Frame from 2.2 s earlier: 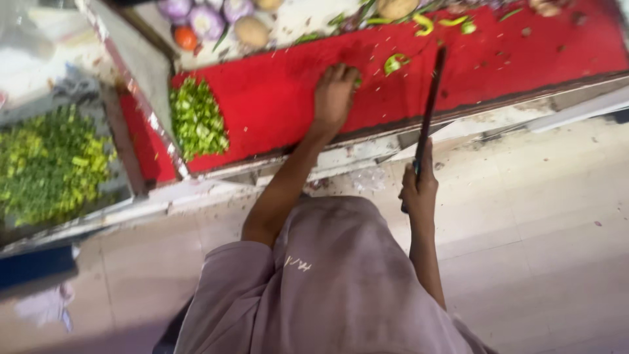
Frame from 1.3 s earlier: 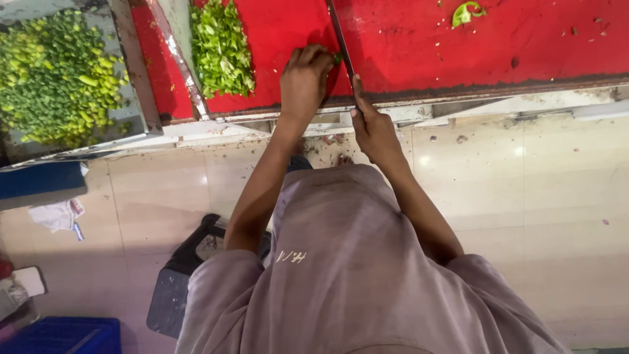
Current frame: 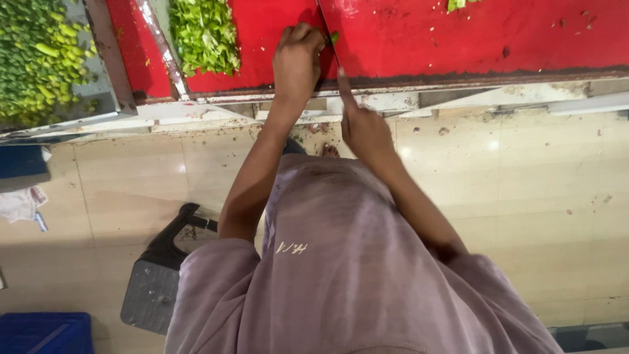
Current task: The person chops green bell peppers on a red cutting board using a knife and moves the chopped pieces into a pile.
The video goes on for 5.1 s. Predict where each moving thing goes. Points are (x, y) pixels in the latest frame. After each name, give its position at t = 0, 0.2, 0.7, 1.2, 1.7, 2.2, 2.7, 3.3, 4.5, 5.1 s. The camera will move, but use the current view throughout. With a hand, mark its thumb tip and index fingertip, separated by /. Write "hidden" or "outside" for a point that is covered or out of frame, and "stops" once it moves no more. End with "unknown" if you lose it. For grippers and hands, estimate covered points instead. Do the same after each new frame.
long kitchen knife: (335, 54) (338, 55) (340, 54) (337, 57) (335, 61) (339, 67) (333, 66) (326, 53) (330, 54) (372, 59)
left hand: (312, 46)/(319, 41) (315, 44)/(319, 41) (316, 43)/(320, 41) (312, 45)/(319, 41) (314, 45)/(317, 42) (313, 45)/(317, 44) (308, 47)/(315, 44) (311, 45)/(314, 41) (319, 49)/(318, 41) (330, 57)/(325, 8)
right hand: (347, 112)/(345, 70) (346, 109)/(346, 67) (350, 106)/(350, 64) (346, 108)/(345, 68) (346, 115)/(344, 74) (351, 125)/(350, 83) (342, 119)/(341, 78) (335, 103)/(333, 61) (340, 104)/(337, 64) (375, 104)/(384, 62)

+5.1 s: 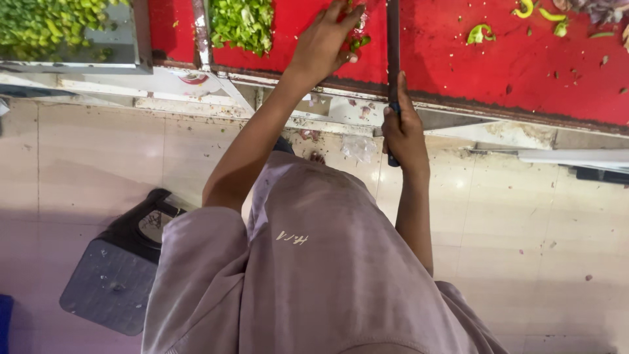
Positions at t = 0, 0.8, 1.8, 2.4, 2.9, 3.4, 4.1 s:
long kitchen knife: (394, 69) (373, 61) (371, 59) (357, 61) (364, 57) (355, 70) (371, 50)
green bell pepper piece: (359, 42) (361, 36) (354, 43) (358, 35) (353, 37) (362, 34) (364, 29)
left hand: (352, 58)/(361, 8) (359, 39)/(365, 35) (339, 42)/(353, 32) (339, 36)/(345, 24) (342, 44)/(342, 22) (331, 42)/(335, 40) (357, 30)/(358, 27)
right hand: (388, 111)/(405, 74) (367, 110)/(381, 70) (367, 100)/(378, 56) (356, 113)/(365, 71) (364, 96)/(373, 53) (356, 109)/(366, 71) (367, 104)/(379, 57)

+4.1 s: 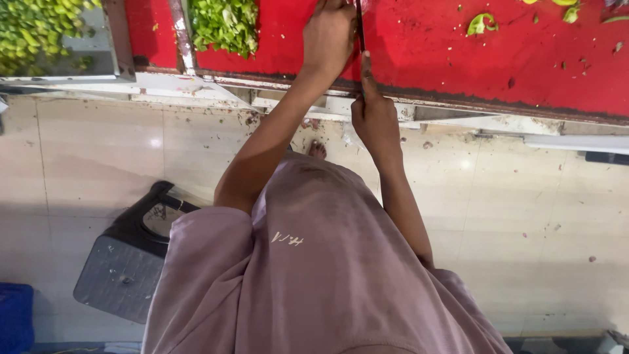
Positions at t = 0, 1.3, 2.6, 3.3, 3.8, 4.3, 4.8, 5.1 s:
long kitchen knife: (363, 45) (370, 57) (370, 46) (325, 31) (359, 39) (414, 16) (399, 25) (393, 49)
green bell pepper piece: (356, 24) (347, 36) (334, 22) hidden hidden hidden hidden hidden
left hand: (349, 25)/(349, 21) (339, 16)/(340, 0) (295, 31)/(294, 14) (219, 31)/(212, 12) (242, 18)/(241, 0) outside outside outside
right hand: (362, 101)/(371, 53) (368, 106)/(380, 63) (358, 105)/(374, 57) (318, 91)/(327, 37) (352, 100)/(364, 54) (401, 71)/(421, 25) (385, 77)/(409, 33) (377, 110)/(398, 65)

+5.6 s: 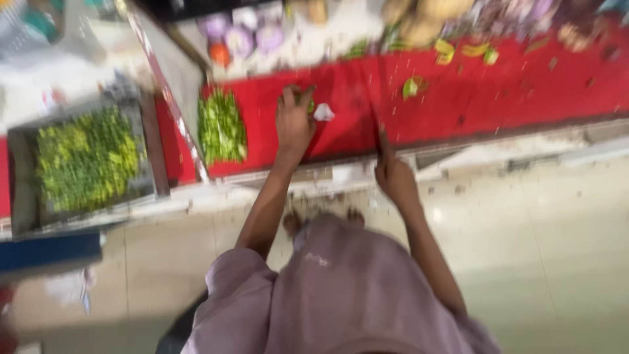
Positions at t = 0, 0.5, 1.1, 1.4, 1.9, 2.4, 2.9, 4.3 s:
long kitchen knife: (380, 123) (329, 149) (298, 153) (299, 156) (296, 155) (315, 155) (342, 149) (312, 166)
small green bell pepper: (308, 102) (294, 135) (287, 146) (287, 146) (286, 144) (281, 146) (290, 144) (292, 142)
green bell pepper top: hidden hidden hidden hidden hidden (294, 131) (354, 103) (354, 103)
left hand: (304, 119)/(312, 90) (306, 143)/(289, 117) (291, 151)/(283, 138) (289, 151)/(282, 141) (287, 150)/(281, 140) (285, 152)/(279, 138) (290, 151)/(286, 130) (288, 149)/(280, 140)
right hand: (381, 164)/(388, 128) (343, 180)/(337, 147) (314, 190)/(305, 155) (322, 192)/(306, 163) (318, 198)/(301, 168) (347, 190)/(329, 162) (356, 185)/(352, 151) (337, 202)/(322, 175)

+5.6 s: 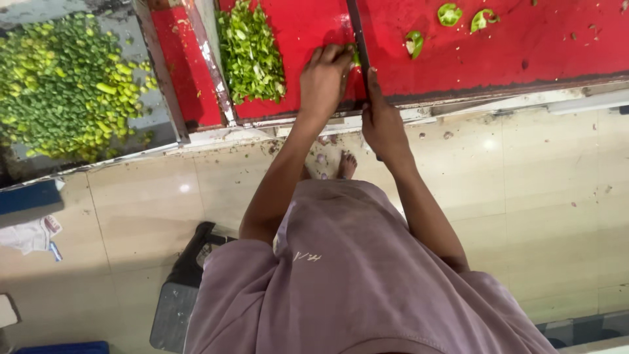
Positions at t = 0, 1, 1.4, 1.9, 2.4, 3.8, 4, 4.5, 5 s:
long kitchen knife: (366, 67) (361, 47) (361, 48) (352, 51) (359, 58) (388, 65) (392, 72) (388, 71) (354, 74)
left hand: (349, 61)/(350, 46) (336, 62)/(350, 55) (340, 57)/(348, 53) (340, 55)/(340, 52) (345, 55)/(345, 39) (327, 58)/(329, 33) (339, 40)/(364, 20) (346, 57)/(350, 55) (336, 69)/(340, 56)
right hand: (367, 105)/(374, 63) (364, 99)/(369, 53) (364, 91)/(371, 48) (356, 98)/(361, 54) (364, 102)/(366, 59) (382, 112)/(393, 72) (382, 125)/(400, 83) (380, 119)/(398, 76) (357, 123)/(363, 81)

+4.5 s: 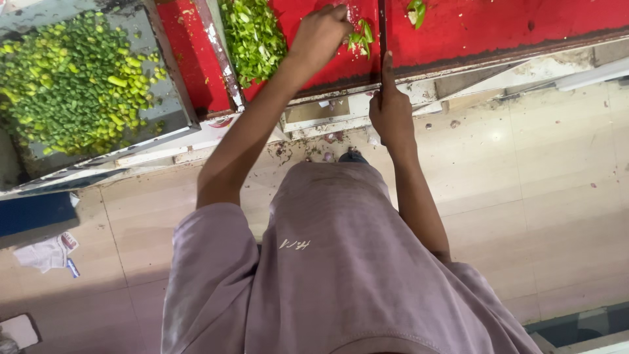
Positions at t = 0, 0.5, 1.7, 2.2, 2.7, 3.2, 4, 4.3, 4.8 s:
long kitchen knife: (383, 49) (350, 54) (344, 48) (339, 46) (340, 58) (352, 53) (350, 38) (386, 56) (361, 59)
small green bell pepper: (360, 36) (357, 44) (354, 34) (352, 30) (353, 31) (347, 35) (362, 37) (353, 51) (352, 51)
left hand: (342, 41)/(346, 39) (333, 54)/(336, 41) (323, 45)/(328, 34) (322, 45)/(327, 35) (321, 44)/(326, 36) (334, 50)/(334, 32) (334, 37)/(338, 30) (341, 46)/(349, 33) (340, 56)/(349, 40)
right hand: (379, 99)/(393, 52) (356, 104)/(359, 60) (353, 96)/(354, 54) (350, 98)/(350, 56) (346, 109)/(349, 65) (359, 97)/(359, 51) (355, 77)/(357, 35) (383, 91)/(392, 47) (363, 104)/(370, 61)

